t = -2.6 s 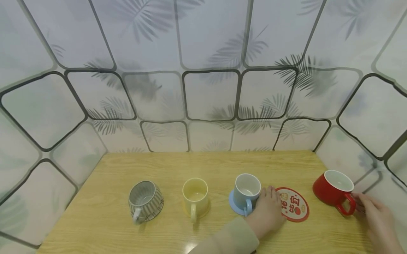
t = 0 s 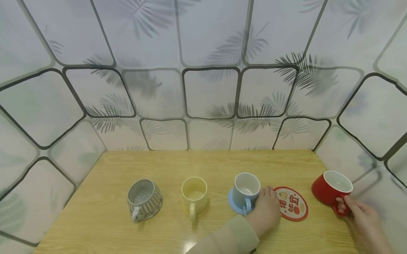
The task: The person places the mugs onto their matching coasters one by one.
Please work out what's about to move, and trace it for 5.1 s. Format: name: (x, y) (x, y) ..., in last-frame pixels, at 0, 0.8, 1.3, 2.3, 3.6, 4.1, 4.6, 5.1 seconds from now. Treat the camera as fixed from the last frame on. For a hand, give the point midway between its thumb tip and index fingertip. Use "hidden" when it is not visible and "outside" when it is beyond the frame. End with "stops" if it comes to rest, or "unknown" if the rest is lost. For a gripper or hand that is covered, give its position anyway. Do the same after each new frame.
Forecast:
red mug with white interior: (332, 190) (331, 190) (328, 188) (317, 189) (301, 193) (298, 194) (295, 193) (294, 194)
right hand: (340, 199) (340, 198) (340, 195) (329, 199) (311, 201) (307, 201) (304, 201) (301, 203)

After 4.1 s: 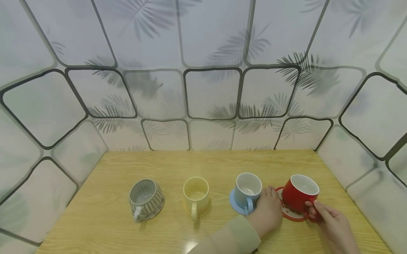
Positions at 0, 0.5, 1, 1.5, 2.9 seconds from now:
right hand: (309, 202) (306, 202) (303, 204) (303, 207) (301, 207)

